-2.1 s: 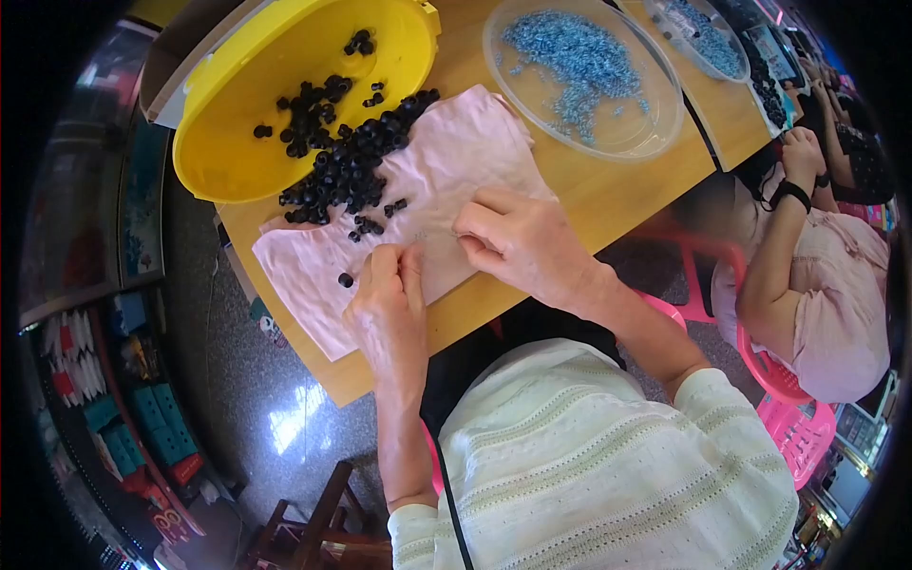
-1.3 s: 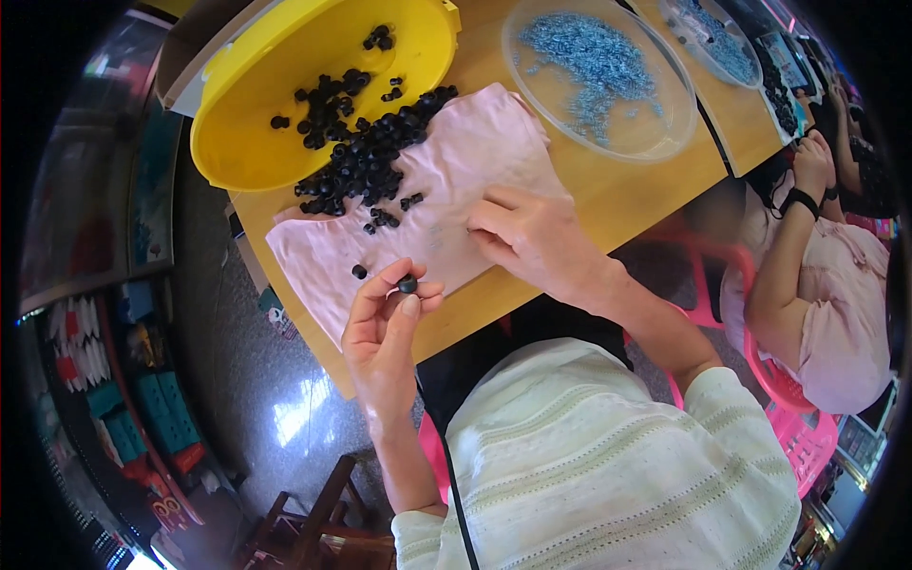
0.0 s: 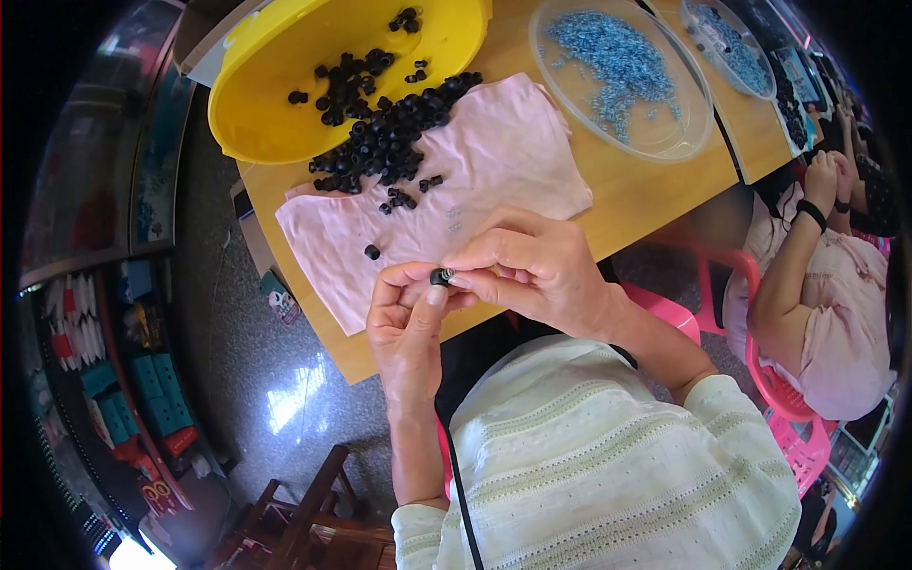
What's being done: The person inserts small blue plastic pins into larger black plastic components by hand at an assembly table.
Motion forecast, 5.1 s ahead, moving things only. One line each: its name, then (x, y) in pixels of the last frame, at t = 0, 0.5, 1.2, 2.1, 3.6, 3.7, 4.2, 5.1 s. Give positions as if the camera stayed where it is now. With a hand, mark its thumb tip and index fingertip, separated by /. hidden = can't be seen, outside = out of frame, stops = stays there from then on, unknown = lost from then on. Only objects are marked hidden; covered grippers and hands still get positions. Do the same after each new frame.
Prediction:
round black plastic cap: (439, 278) (426, 266) (421, 268) (437, 286) (450, 293) (450, 293) (448, 297) (330, 263)
small black plastic plug: (436, 180) (436, 180) (436, 180) (456, 281) (456, 288) (456, 288) (450, 290) hidden
tiny bluish spring: (447, 274) (437, 271) (425, 268) (442, 285) hidden hidden hidden hidden
left hand: (431, 286)/(425, 264) (423, 277)/(418, 257) (417, 275)/(414, 258) (431, 297)/(425, 276) (448, 305)/(441, 287) (448, 305)/(440, 287) (444, 309)/(439, 295) (329, 267)/(319, 253)
right hand: (468, 278)/(455, 261) (464, 288)/(444, 261) (454, 192)/(446, 174) (476, 288)/(464, 275) (475, 291)/(459, 278) (477, 291)/(464, 278) (474, 303)/(456, 285) (423, 268)/(407, 246)

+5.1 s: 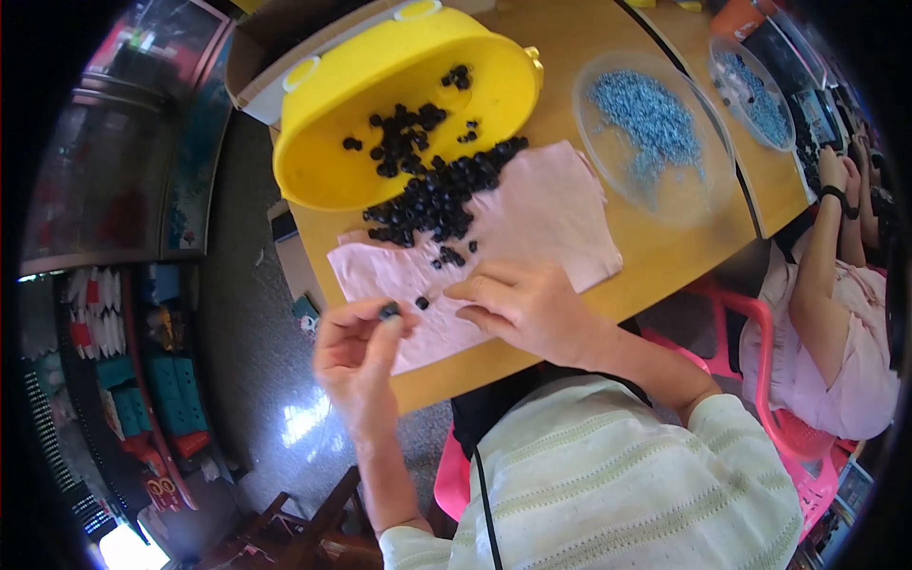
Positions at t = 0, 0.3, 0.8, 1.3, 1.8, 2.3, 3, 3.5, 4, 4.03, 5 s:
round black plastic cap: (389, 311) (248, 46) hidden hidden hidden hidden hidden hidden hidden hidden hidden
round black plastic cap: (422, 302) (422, 302) (423, 300) (473, 366) (477, 322) (471, 322) (486, 342) (475, 319) (479, 320) (477, 320) (494, 346)
small black plastic plug: (473, 247) (473, 247) (473, 247) (473, 247) (473, 247) (473, 247) (473, 247) (473, 247) (482, 272) (482, 274) (503, 337)
tiny bluish spring: hidden hidden hidden hidden hidden hidden (492, 340) (478, 316) (484, 318) (483, 317) hidden
left hand: (388, 314)/(380, 301) (251, 65)/(237, 49) (332, 280)/(325, 261) (466, 365)/(461, 342) (477, 331)/(467, 314) (474, 331)/(462, 313) (481, 348)/(474, 331) (466, 326)/(465, 312) (475, 326)/(473, 313) (475, 326)/(473, 314) (489, 350)/(483, 335)
right hand: (469, 318)/(457, 299) (455, 317)/(442, 303) (438, 307)/(434, 293) (490, 374)/(462, 354) (512, 277)/(510, 270) (511, 275)/(511, 272) (508, 346)/(500, 336) (503, 303)/(493, 292) (485, 247)/(486, 239) (485, 247)/(486, 240) (515, 343)/(510, 329)

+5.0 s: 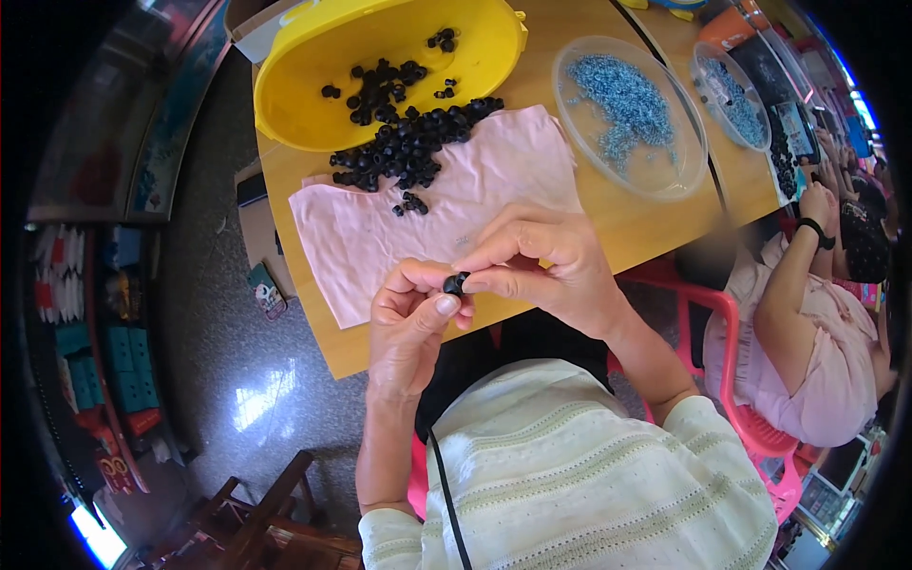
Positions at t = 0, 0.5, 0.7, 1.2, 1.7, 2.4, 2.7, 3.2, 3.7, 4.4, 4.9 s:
round black plastic cap: (453, 285) (464, 283) (408, 201) (271, 6) hidden hidden hidden hidden hidden hidden hidden
heap of black plastic parts: (402, 135) (402, 135) (402, 135) (402, 135) (402, 135) (402, 135) (401, 130) (394, 151) (390, 162) (412, 158) (427, 162)
left hand: (446, 298)/(441, 283) (454, 292)/(449, 286) (454, 286)/(447, 280) (278, 24)/(263, 16) (342, 154)/(341, 136) (370, 190)/(364, 178) (366, 139)/(353, 118) (375, 102)/(345, 76) (375, 91)/(362, 83) (385, 115)/(393, 111) (410, 147)/(413, 136)
right hand: (476, 287)/(471, 270) (475, 291)/(464, 265) (473, 292)/(465, 265) (497, 265)/(488, 224) (492, 227)/(484, 210) (429, 126)/(430, 109) (428, 92)/(435, 73) (402, 77)/(404, 60) (379, 105)/(384, 91) (414, 120)/(413, 105) (433, 162)/(437, 143)

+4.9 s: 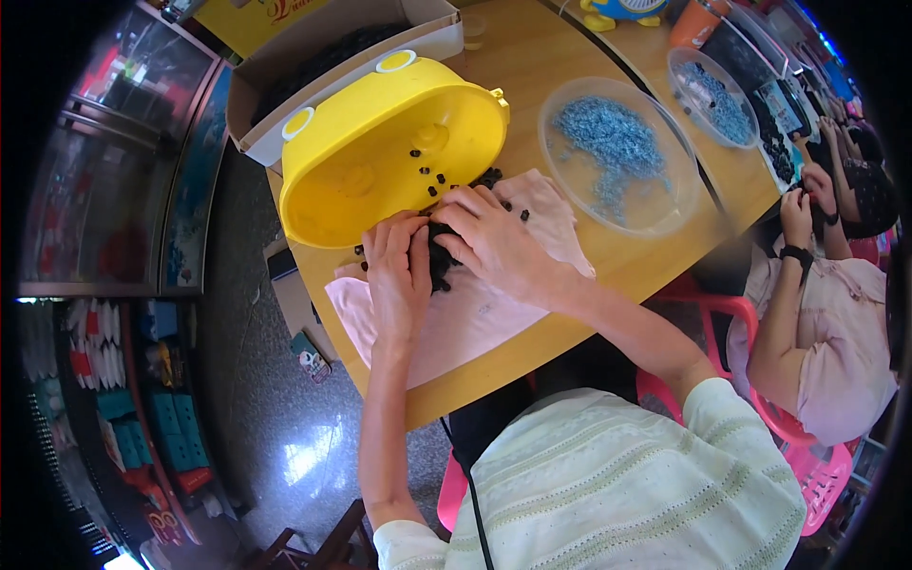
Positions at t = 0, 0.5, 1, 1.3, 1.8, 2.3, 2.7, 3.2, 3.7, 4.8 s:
round black plastic cap: hidden hidden hidden hidden hidden hidden hidden (472, 299) (501, 372) (464, 370)
heap of black plastic parts: (440, 245) (439, 235) (439, 247) (441, 250) (433, 263) (434, 270) (438, 273) (435, 263) stops
left hand: (424, 232)/(424, 222) (440, 261)/(439, 245) (451, 290)/(452, 269) (446, 293)/(448, 270) (394, 283)/(382, 264) (391, 247)/(380, 228) (412, 267)/(414, 257) (452, 320)/(452, 306) (491, 379)/(488, 362) (468, 381)/(461, 366)
right hand: (446, 243)/(446, 225) (467, 273)/(460, 256) (478, 281)/(471, 270) (431, 201)/(427, 187) (418, 200)/(422, 188) (426, 239)/(415, 224) (452, 264)/(445, 250) (490, 306)/(479, 288) (514, 378)/(505, 362) (500, 326)/(491, 312)

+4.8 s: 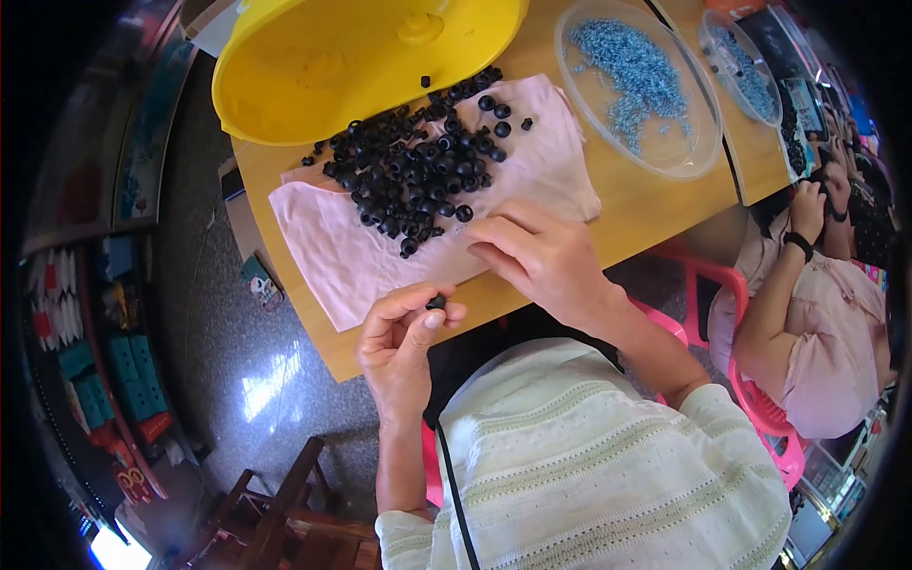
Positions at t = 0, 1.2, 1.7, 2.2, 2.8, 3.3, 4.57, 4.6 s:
round black plastic cap: (436, 302) hidden (423, 289) (433, 298) (472, 311) (469, 311) outside outside
small black plastic plug: hidden hidden (438, 231) (462, 257) (490, 298) (482, 310) hidden hidden
left hand: (439, 316)/(432, 296) (452, 318)/(449, 291) (425, 299)/(418, 278) (437, 310)/(424, 286) (474, 326)/(460, 298) (473, 330)/(459, 304) outside outside
right hand: (483, 250)/(475, 232) (486, 326)/(462, 307) (447, 244)/(448, 227) (473, 259)/(468, 258) (509, 291)/(494, 287) (496, 308)/(484, 296) (625, 154)/(633, 109) (627, 153)/(634, 113)

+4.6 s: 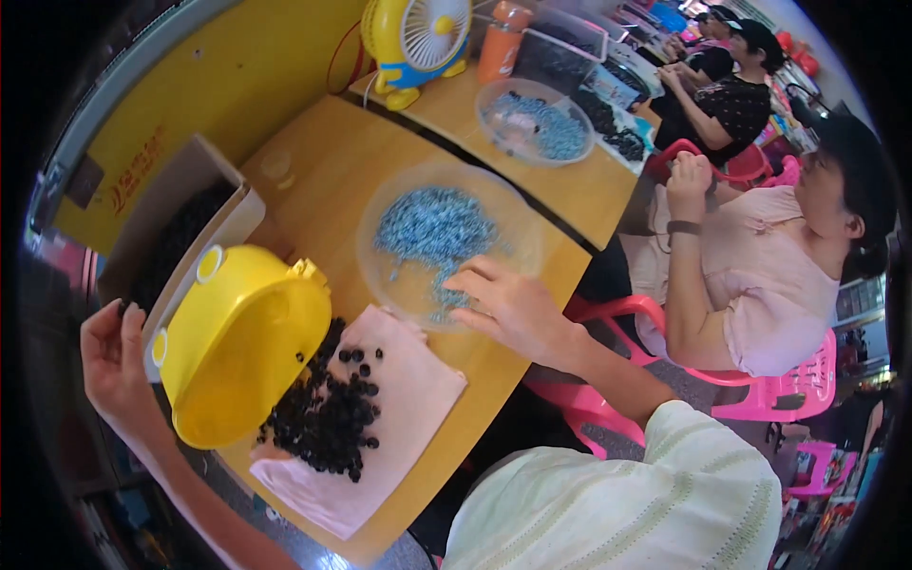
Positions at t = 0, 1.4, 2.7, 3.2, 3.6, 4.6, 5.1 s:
clump of small blue springs: hidden (449, 284) (402, 380) (405, 385) stops
left hand: (136, 312)/(128, 306) (437, 305)/(431, 268) (407, 387)/(399, 370) (408, 396)/(399, 379) (411, 412)/(399, 381) (413, 441)/(404, 417) (389, 443)/(384, 431)
right hand: (461, 322)/(448, 288) (458, 306)/(456, 271) (416, 385)/(411, 369) (424, 380)/(416, 368) (430, 382)/(426, 373) (425, 431)/(425, 426) (406, 443)/(406, 443)

